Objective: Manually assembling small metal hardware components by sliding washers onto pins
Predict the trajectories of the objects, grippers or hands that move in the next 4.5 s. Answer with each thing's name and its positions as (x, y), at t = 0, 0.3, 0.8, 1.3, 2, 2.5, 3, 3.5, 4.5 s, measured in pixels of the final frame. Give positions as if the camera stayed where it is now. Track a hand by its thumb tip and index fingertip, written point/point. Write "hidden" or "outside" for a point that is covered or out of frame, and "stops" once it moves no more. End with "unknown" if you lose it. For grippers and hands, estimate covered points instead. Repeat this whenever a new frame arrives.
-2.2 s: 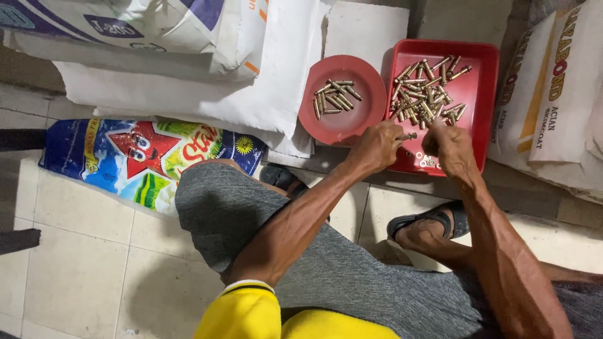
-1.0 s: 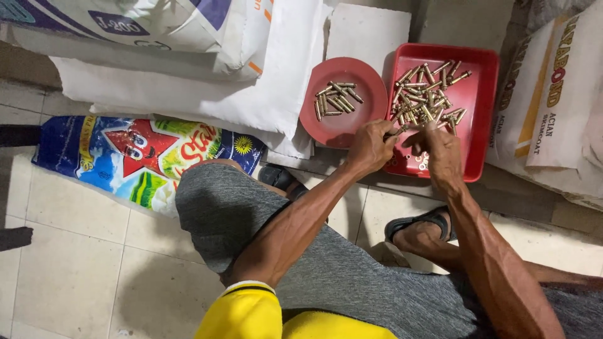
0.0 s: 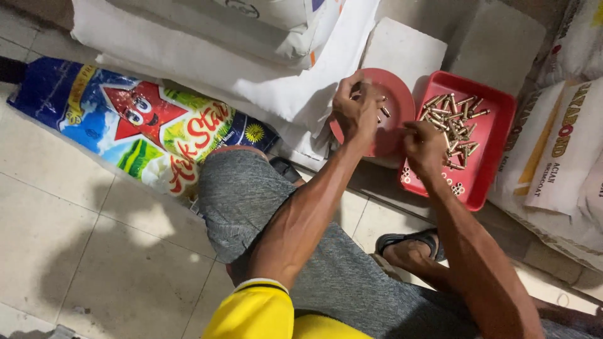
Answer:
brass anchor bolt: hidden hidden hidden (452, 133) (409, 146) (419, 154) stops
left hand: (366, 84)/(366, 76) (370, 89)/(370, 82) (376, 94)/(376, 92) (449, 127)/(446, 124) (409, 153)/(404, 147) (420, 161)/(415, 154) (422, 162)/(426, 156) (417, 161)/(419, 155) (413, 160)/(409, 160)
right hand: (408, 132)/(402, 124) (385, 123)/(385, 115) (389, 124)/(389, 115) (459, 143)/(462, 139) (423, 174)/(423, 168) (429, 164)/(431, 158) (436, 157)/(447, 149) (423, 178)/(422, 171) (451, 145)/(437, 165)

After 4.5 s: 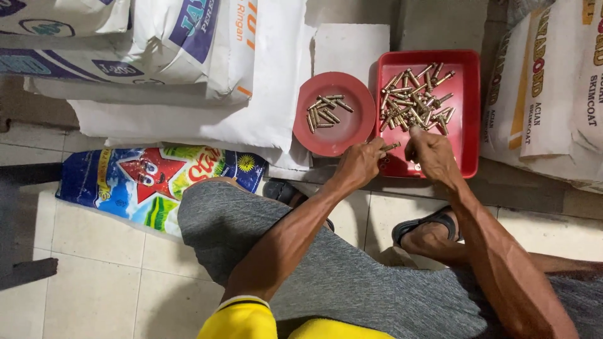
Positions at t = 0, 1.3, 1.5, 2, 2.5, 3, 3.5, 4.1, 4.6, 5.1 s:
brass anchor bolt: hidden hidden hidden (396, 131) (383, 140) (385, 146) (392, 147) (377, 140) (385, 145) (392, 150)
left hand: (382, 153)/(379, 154) (311, 98)/(312, 97) (299, 104)/(303, 103) (380, 137)/(389, 133) (381, 146)/(382, 136) (391, 150)/(389, 146) (389, 151)/(392, 147) (382, 143)/(383, 137) (388, 149)/(389, 144) (390, 155)/(395, 152)
right hand: (408, 130)/(403, 152) (373, 113)/(374, 106) (364, 109)/(363, 109) (394, 135)/(392, 128) (430, 168)/(432, 159) (420, 152)/(419, 149) (401, 142)/(400, 139) (397, 159)/(391, 151) (404, 152)/(408, 146) (400, 153)/(402, 145)

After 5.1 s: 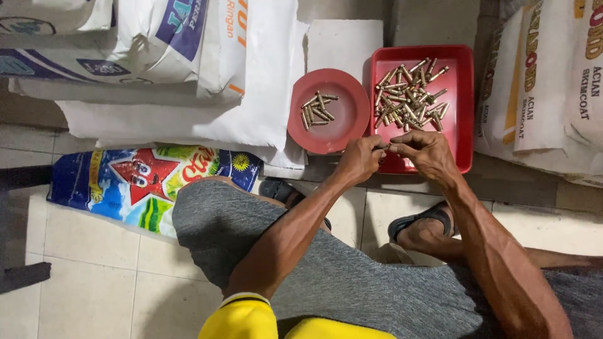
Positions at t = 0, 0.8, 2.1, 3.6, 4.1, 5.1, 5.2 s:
brass anchor bolt: (384, 147) (383, 140) (436, 134) stops
left hand: (382, 151)/(387, 148) (379, 145)/(384, 143) (296, 78)/(293, 66) (376, 141)/(369, 136) (380, 144)/(375, 139) (379, 142)/(378, 137) (380, 139)/(379, 134)
right hand: (391, 149)/(393, 141) (407, 122)/(398, 142) (336, 121)/(339, 117) (415, 159)/(412, 151) (414, 167)/(415, 151) (399, 139)/(394, 127) (397, 156)/(391, 148)

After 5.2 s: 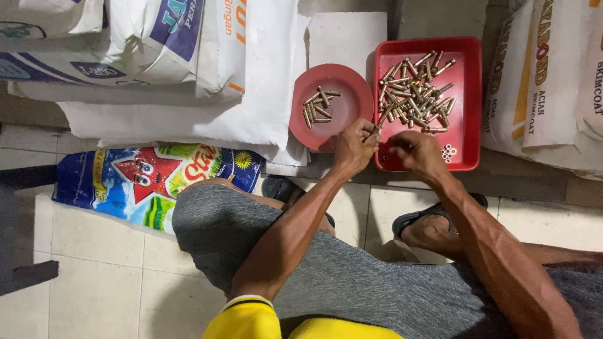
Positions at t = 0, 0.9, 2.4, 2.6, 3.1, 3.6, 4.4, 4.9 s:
brass anchor bolt: (373, 132) (389, 140) (391, 137) (389, 134) (394, 128) hidden hidden hidden
brass anchor bolt: hidden hidden hidden hidden hidden hidden (400, 136) (386, 132)
left hand: (376, 136)/(375, 131) (386, 146)/(389, 143) (388, 144)/(390, 142) (385, 140)/(388, 137) (390, 139)/(386, 118) (304, 105)/(304, 100) (396, 148)/(396, 134) (386, 141)/(385, 133)
right hand: (394, 152)/(388, 144) (403, 133)/(405, 131) (417, 115)/(407, 150) (409, 110)/(399, 141) (405, 123)/(407, 120) (341, 107)/(343, 95) (411, 142)/(412, 142) (453, 140)/(449, 138)

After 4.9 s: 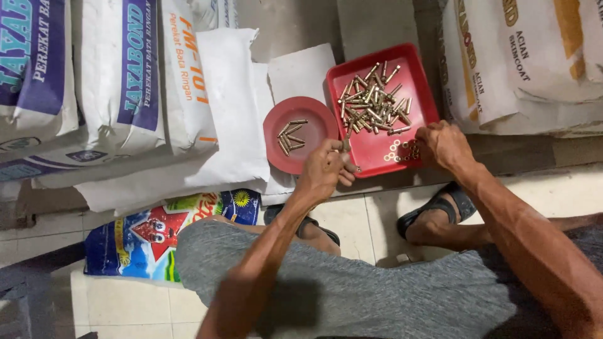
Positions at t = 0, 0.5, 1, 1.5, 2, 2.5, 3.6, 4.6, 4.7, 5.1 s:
brass anchor bolt: (346, 146) (368, 154) (368, 150) (370, 149) (364, 141) (362, 144) (369, 150) (373, 150) (373, 151) (379, 148)
small metal washer: hidden hidden (393, 138) (359, 149) hidden hidden hidden hidden hidden hidden
small metal hex nut: hidden hidden hidden hidden hidden hidden (366, 150) (372, 150) (373, 151) (379, 146)
left hand: (346, 154)/(346, 147) (368, 162)/(365, 158) (365, 161)/(363, 157) (360, 157)/(362, 154) (354, 155)/(356, 153) (352, 158)/(354, 154) (356, 162)/(356, 163) (359, 162)/(357, 161) (360, 162)/(363, 154) (361, 160)/(362, 154)
right hand: (421, 135)/(417, 134) (403, 143)/(401, 139) (395, 140)/(392, 130) (365, 145)/(360, 140) (411, 152)/(414, 141) (450, 134)/(447, 143) (366, 149)/(361, 140) (376, 153)/(377, 147) (374, 151)/(380, 146) (379, 132)/(392, 158)

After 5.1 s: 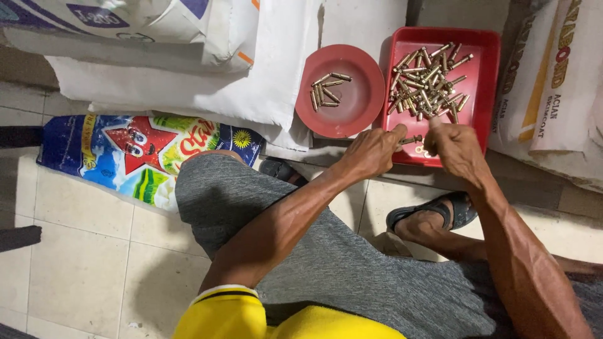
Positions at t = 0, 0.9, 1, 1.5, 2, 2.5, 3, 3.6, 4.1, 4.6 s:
brass anchor bolt: (411, 140) (442, 93) (442, 101) (444, 127) stops
brass anchor bolt: hidden hidden hidden hidden (391, 101) (405, 120) (403, 119) (412, 128) stops
left hand: (395, 147)/(398, 140) (411, 82)/(406, 59) (392, 64)/(386, 51) (363, 59)/(357, 45) (381, 101)/(383, 97) (402, 129)/(410, 112) (402, 126)/(401, 120) (411, 134)/(411, 131) (408, 130)/(412, 115) (416, 130)/(425, 117)
right hand: (432, 123)/(432, 154) (440, 83)/(441, 87) (450, 95)/(449, 93) (373, 86)/(373, 93) (402, 99)/(404, 92) (460, 151)/(459, 136) (424, 152)/(421, 146) (424, 128)/(428, 124) (427, 124)/(422, 123) (450, 151)/(447, 145)

